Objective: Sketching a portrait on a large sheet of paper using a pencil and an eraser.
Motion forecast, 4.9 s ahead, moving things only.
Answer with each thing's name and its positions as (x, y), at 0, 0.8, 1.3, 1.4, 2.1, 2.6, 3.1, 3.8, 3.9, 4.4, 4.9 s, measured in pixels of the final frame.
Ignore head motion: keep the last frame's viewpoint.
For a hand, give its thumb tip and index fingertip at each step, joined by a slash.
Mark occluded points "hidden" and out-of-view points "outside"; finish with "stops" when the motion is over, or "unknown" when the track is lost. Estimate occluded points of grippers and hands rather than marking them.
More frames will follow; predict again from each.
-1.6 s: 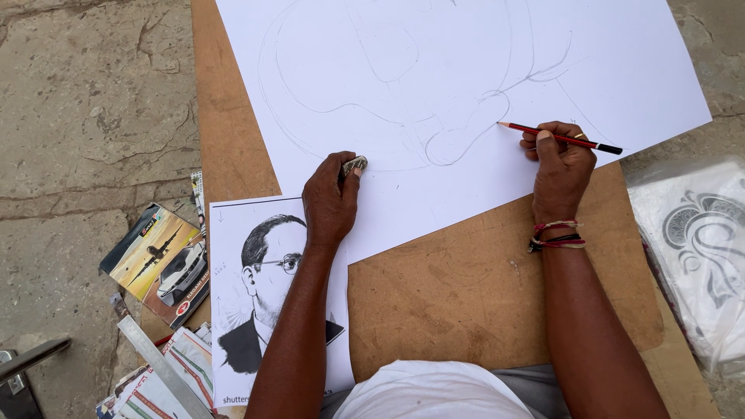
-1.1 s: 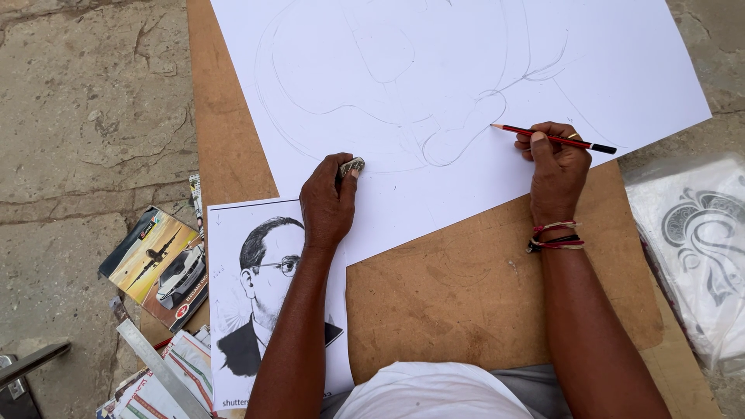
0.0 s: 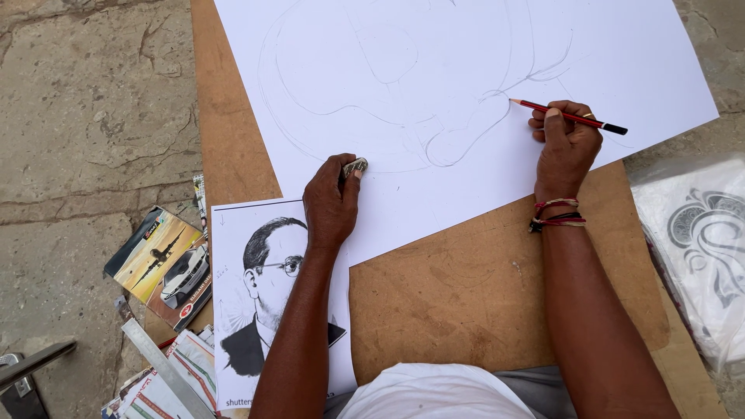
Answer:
red and black pencil: (568, 115) (545, 104) (554, 103) (559, 105) (570, 125) (567, 137) (556, 145) (518, 172) (508, 161) (492, 149) (494, 165)
right hand: (554, 108)/(550, 105) (532, 99)/(526, 96) (540, 98)/(535, 95) (544, 99)/(539, 96) (556, 117)/(552, 115) (553, 128)/(549, 126) (542, 137)/(536, 134) (499, 167)/(494, 162) (492, 158)/(488, 153) (480, 144)/(475, 141) (481, 159)/(476, 156)

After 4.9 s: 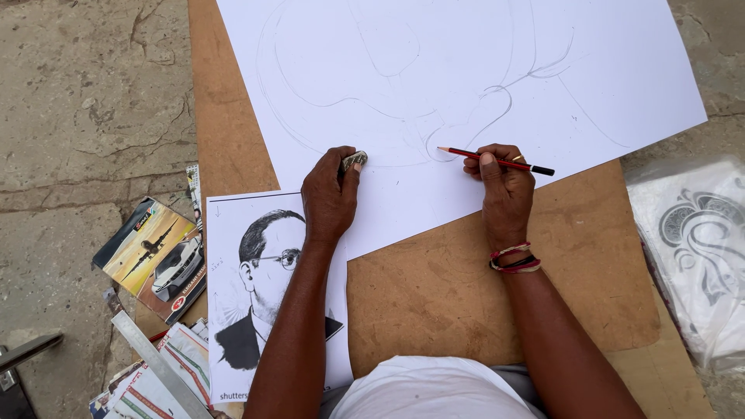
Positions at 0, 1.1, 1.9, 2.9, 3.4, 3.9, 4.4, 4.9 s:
red and black pencil: (496, 161) (490, 174) (517, 166) hidden hidden hidden outside (457, 354)
small worn eraser: (355, 159) (348, 153) (348, 154) (347, 158) (357, 153) (456, 250) (462, 199) (362, 135)
large white sketch sheet: (449, 72) (449, 72) (449, 72) (449, 65) (477, 60) (531, 101) (543, 93) (490, 100)
left hand: (355, 165)/(352, 154) (348, 159)/(345, 151) (348, 160)/(346, 151) (349, 163)/(346, 154) (353, 156)/(353, 148) (454, 252)/(454, 243) (459, 204)/(460, 194) (358, 138)/(362, 130)
right hand: (484, 154)/(478, 151) (477, 172)/(472, 168) (505, 163)/(505, 157) outside unknown

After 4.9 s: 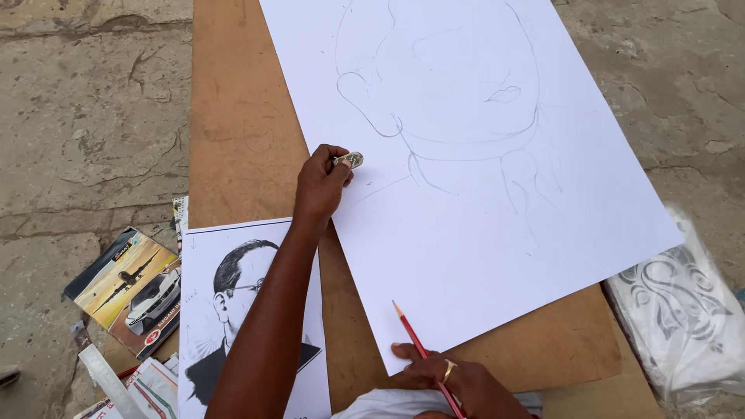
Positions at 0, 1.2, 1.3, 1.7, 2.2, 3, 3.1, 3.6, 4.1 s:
red and black pencil: (428, 361) (431, 217) (419, 188) (397, 173) stops
small worn eraser: (349, 159) (277, 157) (276, 146) (335, 138) (348, 133) (350, 154) (351, 164) (353, 175) (345, 191)
large white sketch sheet: (460, 137) (430, 173) stops
left hand: (345, 162)/(349, 156) (275, 166)/(281, 160) (272, 154)/(272, 147) (331, 141)/(331, 131) (342, 134)/(340, 128) (349, 154)/(346, 153) (346, 162)/(342, 169) (350, 173)/(344, 174) (342, 191)/(337, 187)
right hand: (417, 394)/(417, 347) (412, 239)/(413, 217) (400, 213)/(402, 190) (381, 202)/(381, 177) (383, 199)/(385, 177) stops

